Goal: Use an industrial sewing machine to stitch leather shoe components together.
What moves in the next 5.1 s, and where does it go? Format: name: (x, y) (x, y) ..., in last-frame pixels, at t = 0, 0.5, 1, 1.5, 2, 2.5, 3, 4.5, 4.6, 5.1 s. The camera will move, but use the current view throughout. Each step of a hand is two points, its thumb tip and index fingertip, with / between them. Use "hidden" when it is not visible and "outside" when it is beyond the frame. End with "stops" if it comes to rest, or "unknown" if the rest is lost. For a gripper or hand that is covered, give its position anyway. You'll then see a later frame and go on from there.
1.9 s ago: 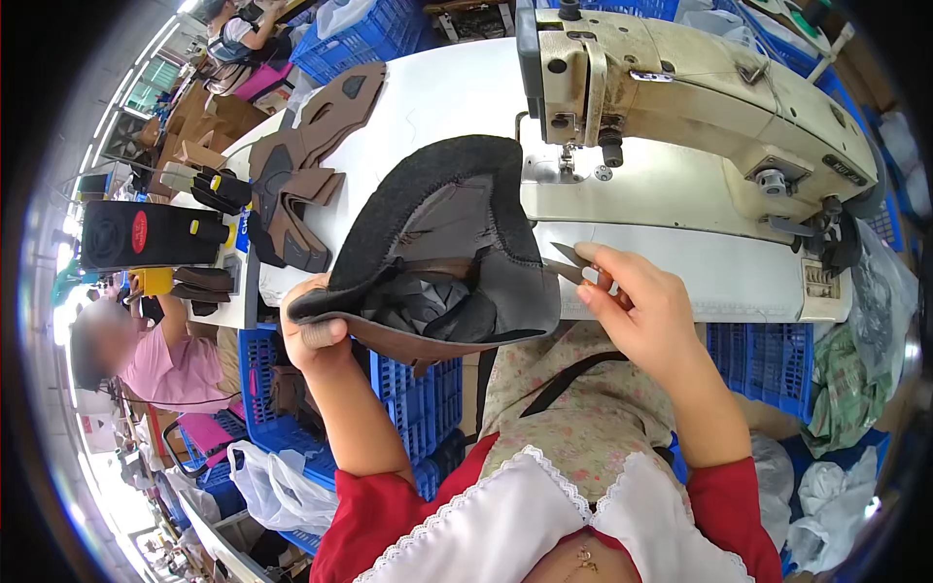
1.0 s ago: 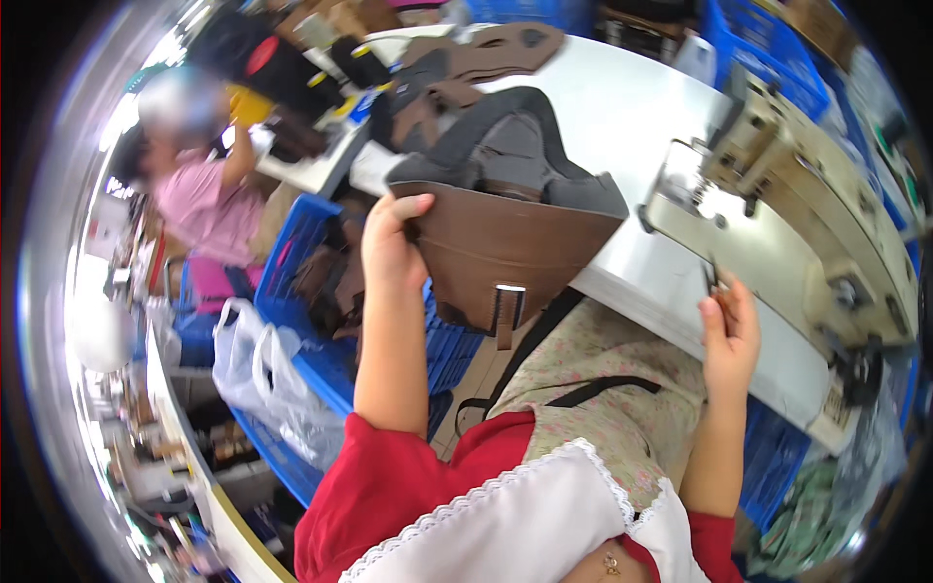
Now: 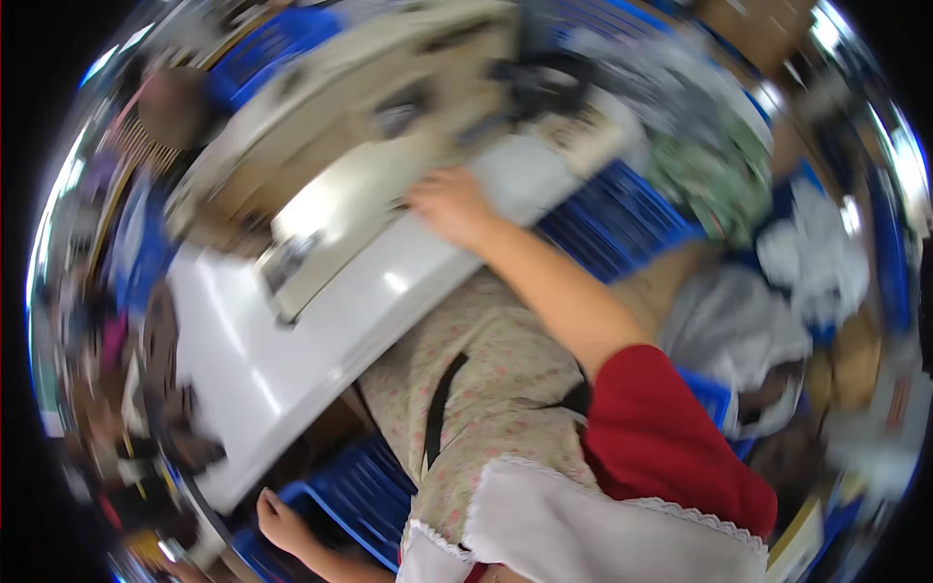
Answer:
orange thread snips: (411, 201) (436, 199) stops
brown leather boot upper with black lining: hidden hidden hidden (617, 411) (675, 367) (508, 366) (503, 350) (388, 359) (396, 366) (389, 375)
curved black strip: hidden hidden hidden hidden hidden hidden hidden (579, 73) (575, 68) (594, 51)
left hand: (267, 492)/(264, 489) (414, 294)/(427, 243) (383, 303)/(404, 243) (390, 306)/(409, 248) (527, 310)/(521, 272) (441, 340)/(463, 339) (419, 374)/(412, 341) (340, 359)/(337, 342) (340, 361)/(335, 344) (337, 368)/(330, 352)
right hand: (421, 214)/(416, 208) (685, 368)/(687, 364) (562, 404)/(559, 397) (613, 405)/(611, 409) (686, 395)/(699, 393) (621, 435)/(628, 397) (566, 321)/(565, 277) (595, 67)/(600, 66) (581, 60)/(594, 56) (599, 57)/(607, 51)

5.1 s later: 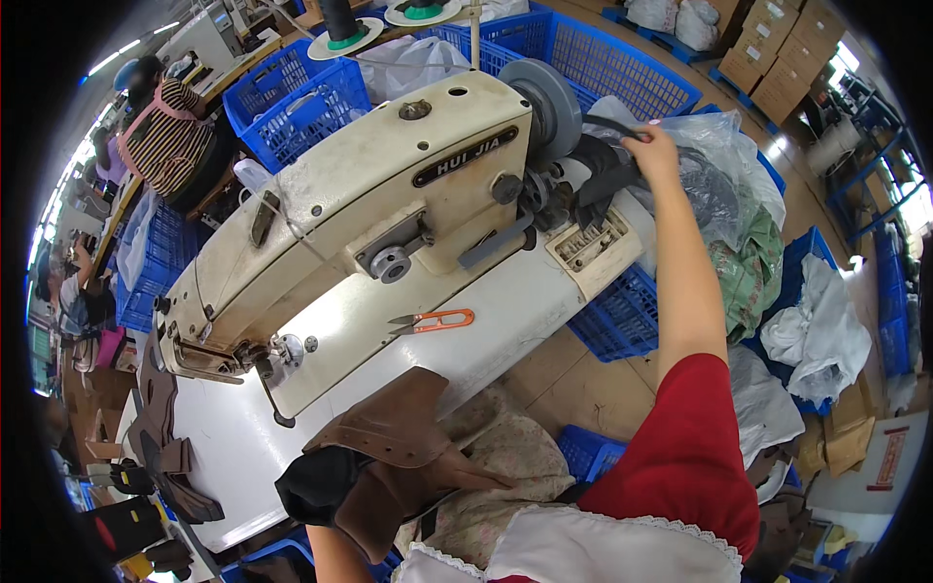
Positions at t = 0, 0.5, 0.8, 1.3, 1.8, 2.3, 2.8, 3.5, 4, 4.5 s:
brown leather boot upper with black lining: (382, 463) (376, 444) (375, 446) (357, 530) (363, 529) (331, 543) (314, 448) (319, 451) (321, 453) (311, 452)
curved black strip: (618, 131) (666, 264) (533, 332) (373, 456) (320, 475) (364, 443) (396, 389) (342, 422) (355, 422) (378, 424)
left hand: (332, 454)/(326, 436) (334, 438)/(327, 417) (327, 450)/(318, 426) (293, 540)/(327, 502) (347, 512)/(358, 454) (290, 545)/(279, 476) (295, 412)/(286, 395) (302, 403)/(291, 397) (302, 400)/(287, 394) (287, 382)/(291, 391)
right hand: (622, 140)/(632, 132) (658, 296)/(696, 270) (546, 379)/(521, 365) (408, 495)/(386, 475) (348, 503)/(331, 487) (336, 434)/(329, 434) (382, 399)/(371, 392) (334, 422)/(322, 400) (320, 408)/(319, 390) (332, 398)/(326, 375)

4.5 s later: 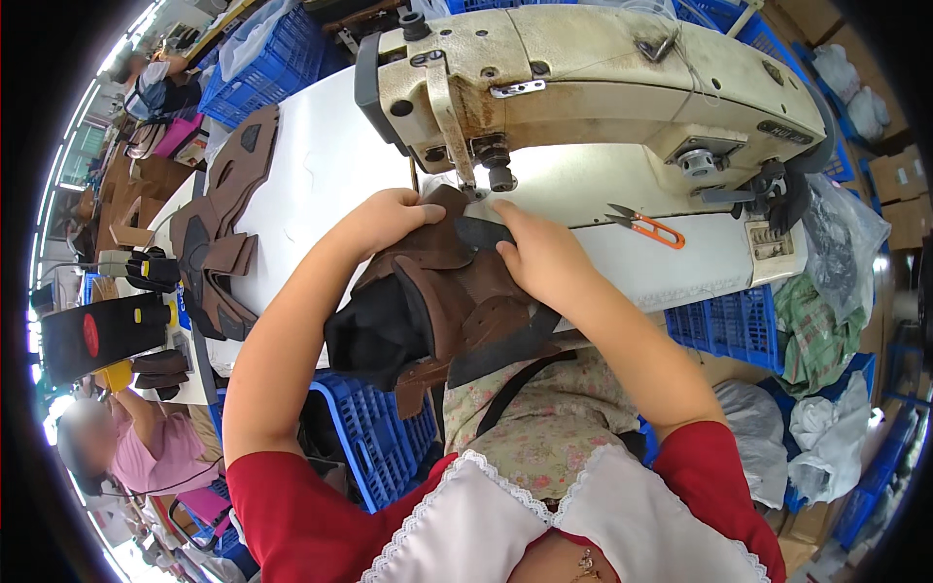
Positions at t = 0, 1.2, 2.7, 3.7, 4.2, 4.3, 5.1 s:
curved black strip: (536, 299) (535, 304) (540, 304) (551, 309) (564, 302) (572, 286) (552, 278)
left hand: (442, 210)/(429, 223) (444, 196)/(421, 218) (433, 227)/(419, 233) (444, 221)/(420, 229) stops
right hand: (497, 249)/(499, 223) (495, 228)/(501, 212) (504, 219)/(504, 209) (492, 222)/(504, 200) (490, 214)/(498, 208) (494, 214)/(500, 210) (491, 213)/(496, 202)

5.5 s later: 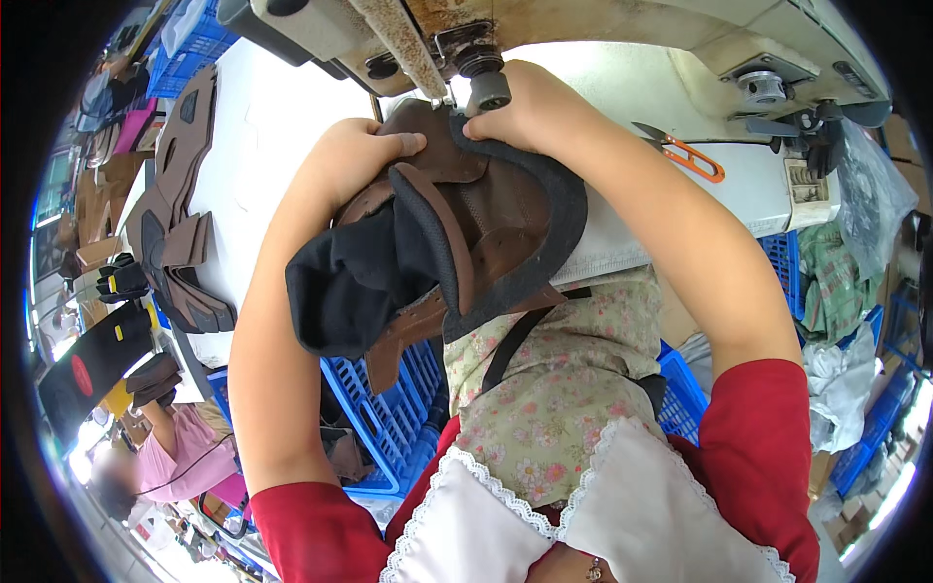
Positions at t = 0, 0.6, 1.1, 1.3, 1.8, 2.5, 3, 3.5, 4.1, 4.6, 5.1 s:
brown leather boot upper with black lining: (418, 233) (413, 222) (412, 218) (412, 218) (409, 218) (407, 220) (405, 219) (404, 219) (403, 237) (405, 227) (398, 214)
curved black strip: (566, 197) (561, 183) (562, 175) (562, 175) (560, 174) (553, 176) (548, 180) (547, 180) (539, 207) stops
left hand: (417, 143)/(397, 160) (414, 130)/(396, 149) (408, 125)/(393, 141) (405, 129)/(390, 142) (408, 127)/(399, 147) (408, 117)/(403, 138) (410, 117)/(406, 133) (408, 120)/(401, 132) (422, 158)/(383, 139) (420, 155)/(389, 132) (413, 145)/(402, 106)
right hand: (464, 143)/(487, 115) (461, 129)/(481, 103) (462, 116)/(478, 92) (460, 116)/(478, 92) (468, 115)/(479, 104) (448, 124)/(473, 87) (448, 123)/(470, 87) (452, 123)/(469, 88) (465, 112)/(466, 106) (475, 119)/(471, 103) (478, 117)/(474, 102)

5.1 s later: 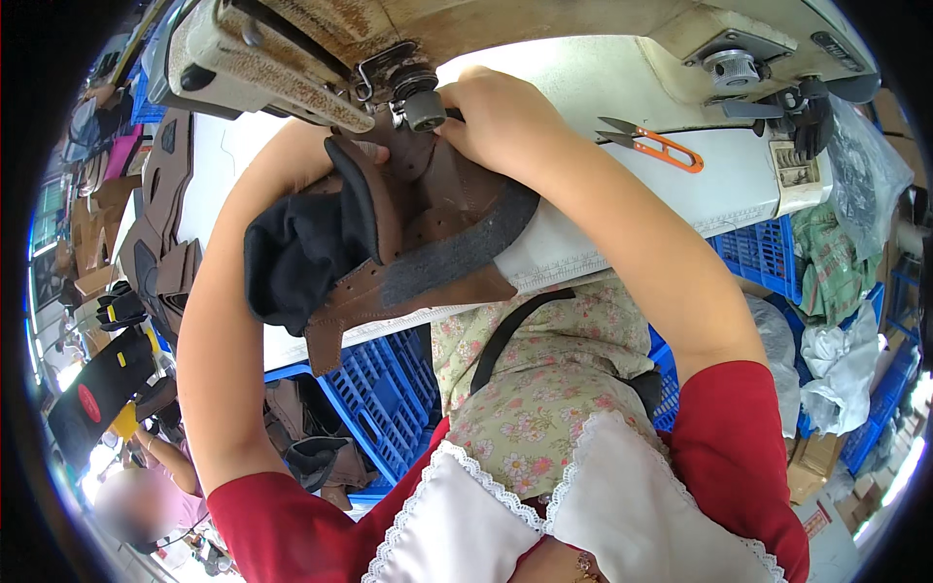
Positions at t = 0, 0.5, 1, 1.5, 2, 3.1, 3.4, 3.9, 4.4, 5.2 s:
brown leather boot upper with black lining: (372, 230) (365, 216) (357, 204) (353, 202) (330, 205) (305, 193) (297, 177) (296, 175) (292, 170) (285, 145)
curved black strip: (513, 207) (499, 211) (487, 207) (473, 198) (447, 123) (441, 190) (434, 182) (444, 185) (443, 188) (427, 165)
left hand: (380, 160)/(368, 121) (380, 146)/(365, 131) (373, 128)/(350, 130) (233, 257)/(229, 278) (463, 181)/(444, 133) (428, 195)/(442, 155) (414, 190)/(433, 151) (410, 196)/(426, 156) (402, 193)/(424, 161) (382, 164)/(406, 142)
right hand: (441, 127)/(438, 111) (437, 122)/(437, 106) (428, 119)/(450, 106) (513, 188)/(467, 138) (460, 136)/(453, 114) (482, 181)/(445, 145) (474, 183)/(439, 143) (482, 171)/(446, 145) (480, 178)/(444, 147) (459, 164)/(426, 132)

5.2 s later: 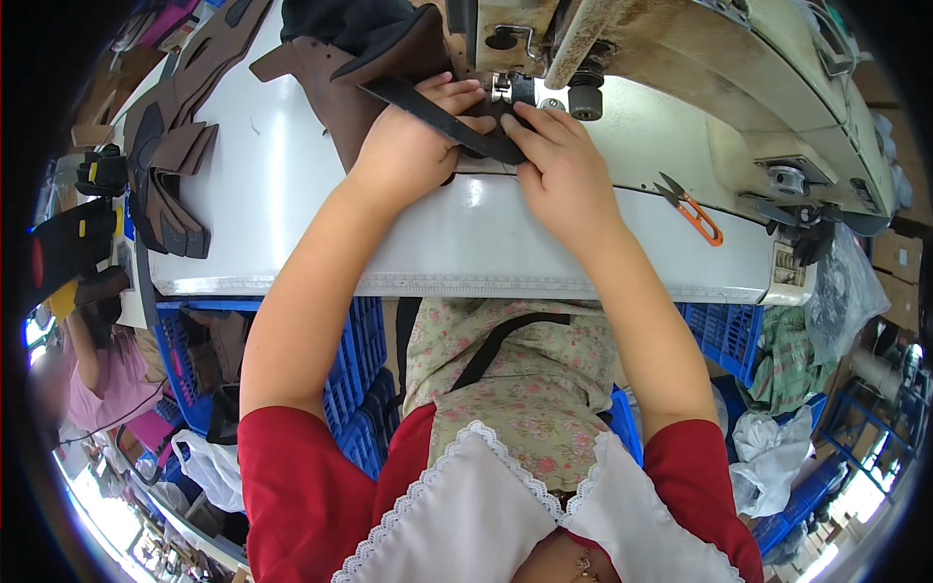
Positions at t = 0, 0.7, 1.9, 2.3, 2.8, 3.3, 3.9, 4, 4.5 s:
brown leather boot upper with black lining: (372, 66) (374, 56) (370, 61) (367, 59) (374, 50) (385, 35) (380, 31) (379, 32) (370, 37)
curved black strip: (496, 149) (494, 155) (478, 178) (470, 179) (470, 176) (465, 158) (469, 152) (470, 151) (476, 144)
left hand: (452, 129)/(485, 119) (445, 143)/(480, 124) (431, 155)/(486, 125) (432, 158)/(478, 134) (429, 152)/(479, 131) (431, 127)/(478, 113) (433, 131)/(468, 115) (435, 129)/(469, 114) (445, 125)/(466, 108)
right hand: (526, 161)/(511, 120) (521, 171)/(509, 139) (507, 197)/(504, 169) (504, 202)/(495, 176) (503, 201)/(492, 172) (497, 187)/(486, 153) (502, 180)/(493, 144) (503, 180)/(495, 142) (498, 172)/(500, 138)

